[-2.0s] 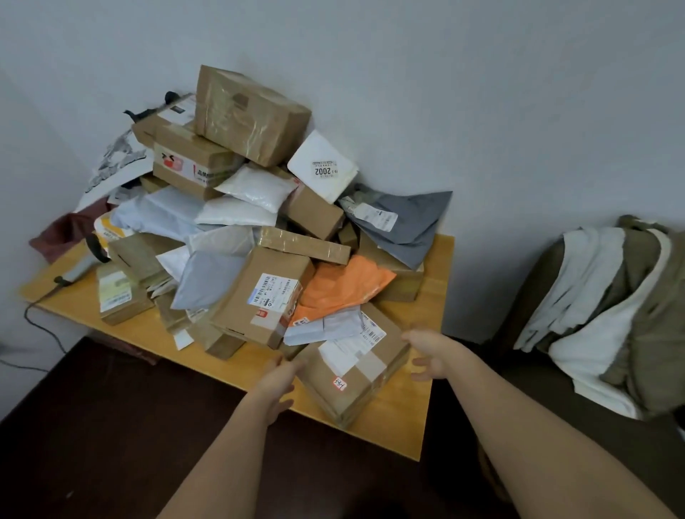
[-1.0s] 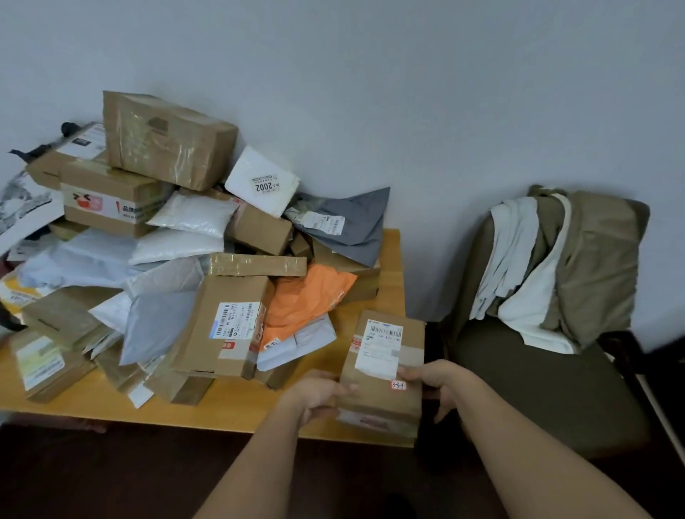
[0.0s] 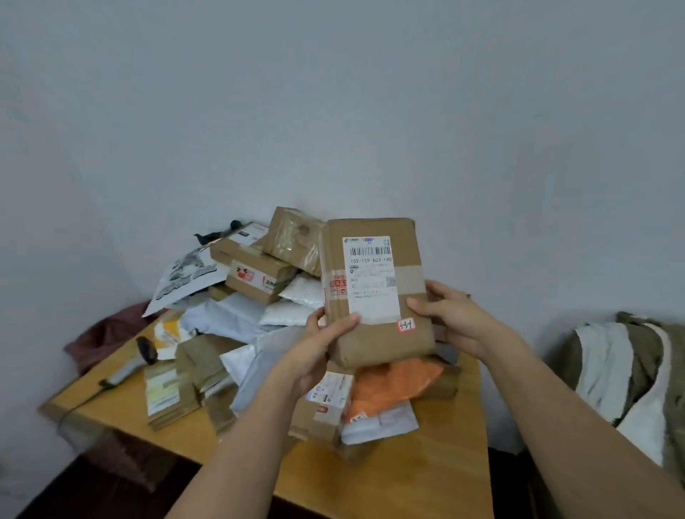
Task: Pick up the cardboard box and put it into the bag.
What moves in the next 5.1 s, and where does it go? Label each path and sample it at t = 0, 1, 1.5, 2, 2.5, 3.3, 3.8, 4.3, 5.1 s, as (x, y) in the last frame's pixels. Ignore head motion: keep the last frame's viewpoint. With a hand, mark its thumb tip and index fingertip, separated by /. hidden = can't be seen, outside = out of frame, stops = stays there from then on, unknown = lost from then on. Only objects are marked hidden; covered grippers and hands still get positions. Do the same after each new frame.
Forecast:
taped cardboard box with white label: (377, 291) (53, 329) outside outside (0, 333) (14, 282) (23, 262) (17, 268) (43, 316)
grey corded barcode scanner: (131, 365) (131, 365) (131, 365) (131, 365) (129, 361) (46, 239) outside outside (57, 237)
left hand: (359, 321)/(337, 310) (27, 340)/(28, 343) outside outside outside (6, 278)/(4, 288) (16, 259)/(14, 269) (14, 261)/(13, 277) (42, 304)/(39, 315)
right hand: (405, 304)/(407, 282) (73, 311)/(83, 318) (46, 323)/(51, 338) (80, 369)/(88, 376) (118, 370)/(130, 376) (53, 242)/(56, 244) (5, 203)/(10, 210) outside (63, 241)/(63, 245)

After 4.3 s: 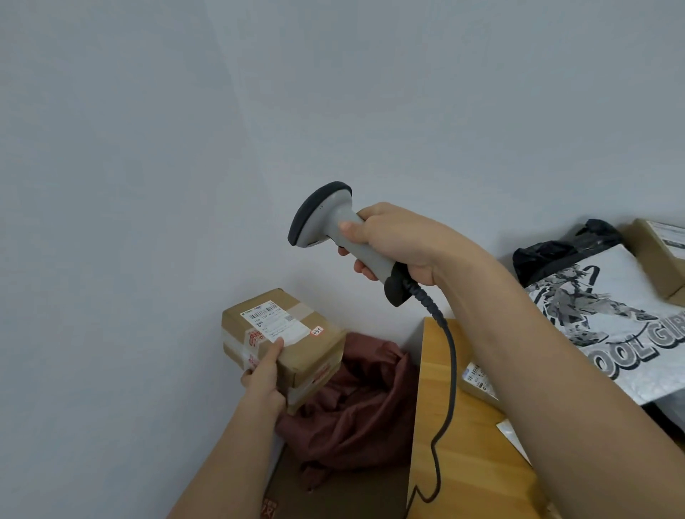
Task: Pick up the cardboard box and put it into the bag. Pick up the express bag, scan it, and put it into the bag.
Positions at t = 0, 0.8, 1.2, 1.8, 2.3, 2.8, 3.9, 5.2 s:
taped cardboard box with white label: (284, 345) (318, 414) (327, 389) (330, 376) (347, 392) stops
grey corded barcode scanner: (345, 232) (406, 296) (403, 317) (395, 345) (424, 302) (643, 293) outside outside
white COOL GIRL padded mailer: (608, 319) (608, 319) (608, 319) (608, 319) (608, 319) (557, 339) (568, 315) (523, 237)
left hand: (287, 336)/(269, 357) (317, 395)/(301, 409) (322, 363)/(316, 389) (322, 377)/(325, 377) (363, 333)/(370, 338) (524, 321)/(507, 317) (554, 377)/(587, 325) (475, 277)/(488, 270)
right hand: (343, 223)/(341, 239) (396, 296)/(397, 303) (395, 315)/(394, 321) (390, 345)/(391, 350) (416, 301)/(415, 303) (615, 296)/(626, 288) outside (645, 269)/outside

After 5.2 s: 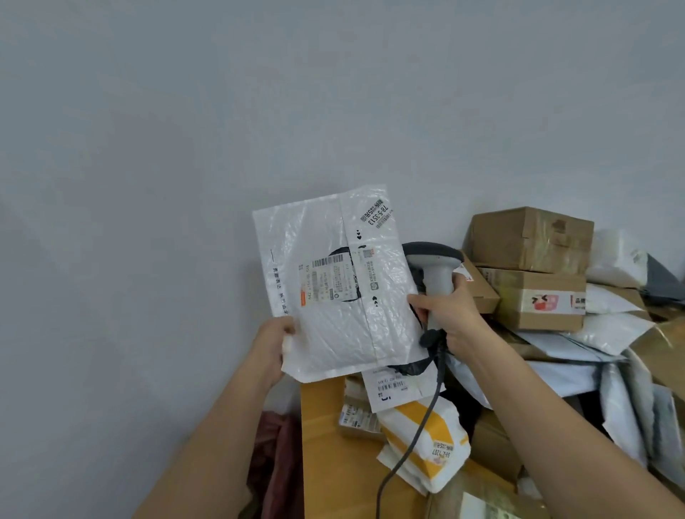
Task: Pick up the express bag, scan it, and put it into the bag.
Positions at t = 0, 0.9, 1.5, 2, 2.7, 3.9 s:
grey corded barcode scanner: (437, 280) (371, 286) (395, 289) (418, 268) (360, 278) (357, 290)
white COOL GIRL padded mailer: (336, 284) (321, 375) (331, 348) (319, 333) (285, 332) (244, 365)
left hand: (297, 333)/(308, 323) (300, 365)/(297, 366) (292, 336)/(245, 294) (282, 369)/(282, 371) (272, 360)/(273, 362) (237, 405)/(240, 400)
right hand: (405, 294)/(433, 275) (355, 307)/(368, 274) (373, 308)/(388, 275) (395, 281)/(415, 265) (356, 269)/(359, 277) (356, 278)/(352, 294)

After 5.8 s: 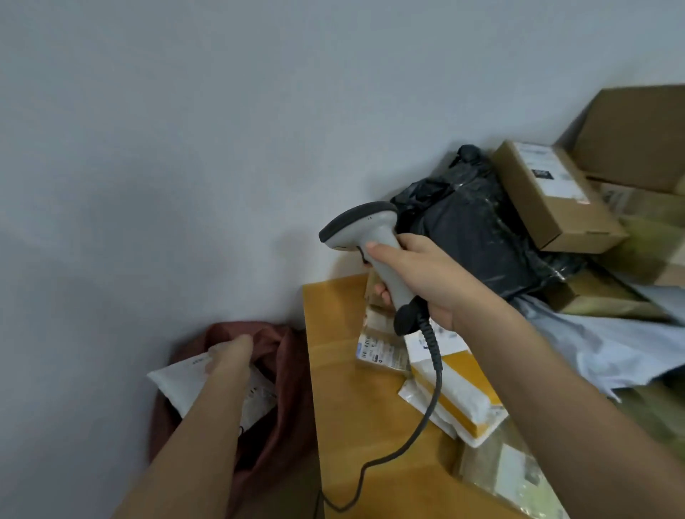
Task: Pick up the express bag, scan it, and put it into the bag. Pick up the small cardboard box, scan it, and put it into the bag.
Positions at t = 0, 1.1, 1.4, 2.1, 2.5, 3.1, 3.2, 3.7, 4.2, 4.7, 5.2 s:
grey corded barcode scanner: (379, 251) outside outside (556, 184) (553, 150) (613, 151) (602, 173) (386, 304) (318, 313) (328, 290) (508, 208)
small flat cardboard box: (557, 196) (547, 197) (534, 193) (403, 194) (342, 240) (304, 288) (294, 310) (250, 433) (246, 407) (272, 375) (272, 375)
left hand: (250, 339)/(232, 347) (568, 220)/(529, 227) (538, 233)/(518, 237) (442, 250)/(411, 236) (374, 289)/(364, 278) (335, 308)/(316, 308) (306, 312)/(287, 318) (231, 423)/(224, 422) (231, 410)/(231, 415) (246, 381)/(246, 376) (383, 253)/(368, 249)
right hand: (363, 243)/(365, 256) outside outside (540, 191)/(542, 177) (575, 123)/(540, 145) (647, 115)/(594, 154) (617, 146)/(580, 179) (376, 299)/(378, 308) (305, 302)/(310, 311) (317, 281)/(320, 293) (499, 196)/(488, 212)

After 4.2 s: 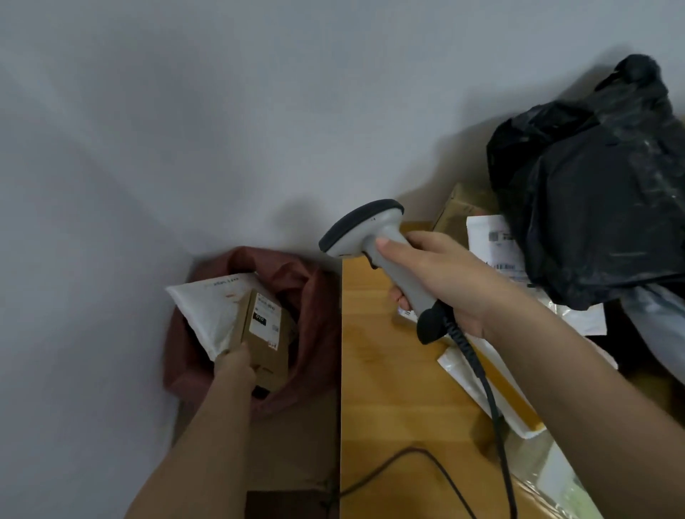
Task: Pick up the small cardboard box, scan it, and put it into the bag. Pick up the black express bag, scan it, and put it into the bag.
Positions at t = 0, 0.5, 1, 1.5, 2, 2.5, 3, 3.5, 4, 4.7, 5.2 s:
grey corded barcode scanner: (385, 254) (408, 226) outside outside outside outside outside outside outside outside outside
small flat cardboard box: (263, 340) (292, 312) stops
black plastic express bag: (594, 193) (594, 193) (594, 193) (613, 187) (591, 164) (651, 8) outside outside outside outside outside
left hand: (249, 341)/(248, 346) (270, 315)/(270, 310) (480, 193)/(455, 185) (588, 266)/(608, 187) (506, 191)/(531, 210) (572, 127)/(622, 111) outside (586, 31)/(543, 59) outside outside outside
right hand: (373, 236)/(372, 250) (397, 209)/(394, 228) outside outside outside outside outside outside outside outside outside

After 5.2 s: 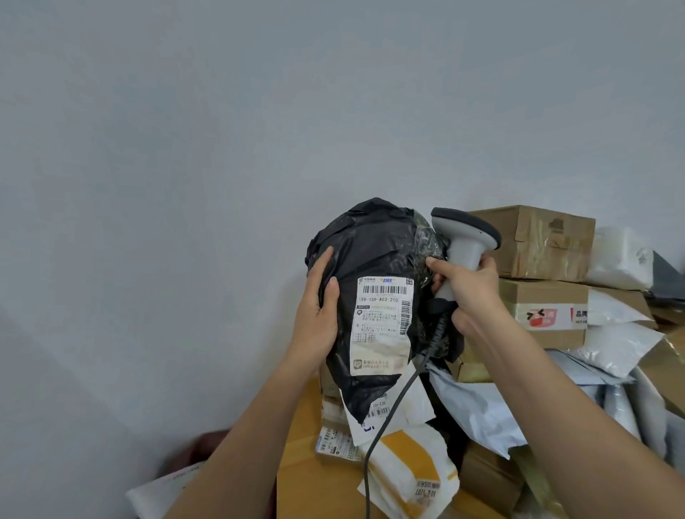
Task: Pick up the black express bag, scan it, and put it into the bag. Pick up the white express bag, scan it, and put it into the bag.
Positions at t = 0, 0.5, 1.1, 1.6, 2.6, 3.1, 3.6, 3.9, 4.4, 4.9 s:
grey corded barcode scanner: (462, 251) (455, 247) (369, 253) (369, 241) (345, 303) (253, 373) (247, 378) (256, 370) (342, 328) (460, 332)
black plastic express bag: (377, 300) (365, 302) (271, 302) (254, 304) (191, 448) outside (182, 500) (181, 509) stops
small white express envelope: (390, 412) (390, 412) (390, 412) (390, 412) (390, 412) (390, 412) (390, 412) (390, 412) (390, 412) (442, 382)
left hand: (337, 277)/(338, 246) (369, 310)/(332, 260) (300, 323)/(236, 279) (286, 325)/(220, 289) (219, 425)/(146, 445) (177, 518)/(109, 514) (201, 518)/(178, 509) (208, 510)/outside (297, 414)/(297, 411) (370, 417)/(371, 414)
right hand: (428, 261)/(462, 256) (432, 258)/(458, 245) (373, 241)/(376, 250) (374, 227)/(379, 238) (346, 287)/(350, 301) (247, 357)/(256, 368) (243, 368)/(249, 378) (251, 360)/(258, 369) (335, 335)/(343, 323) (449, 340)/(454, 328)

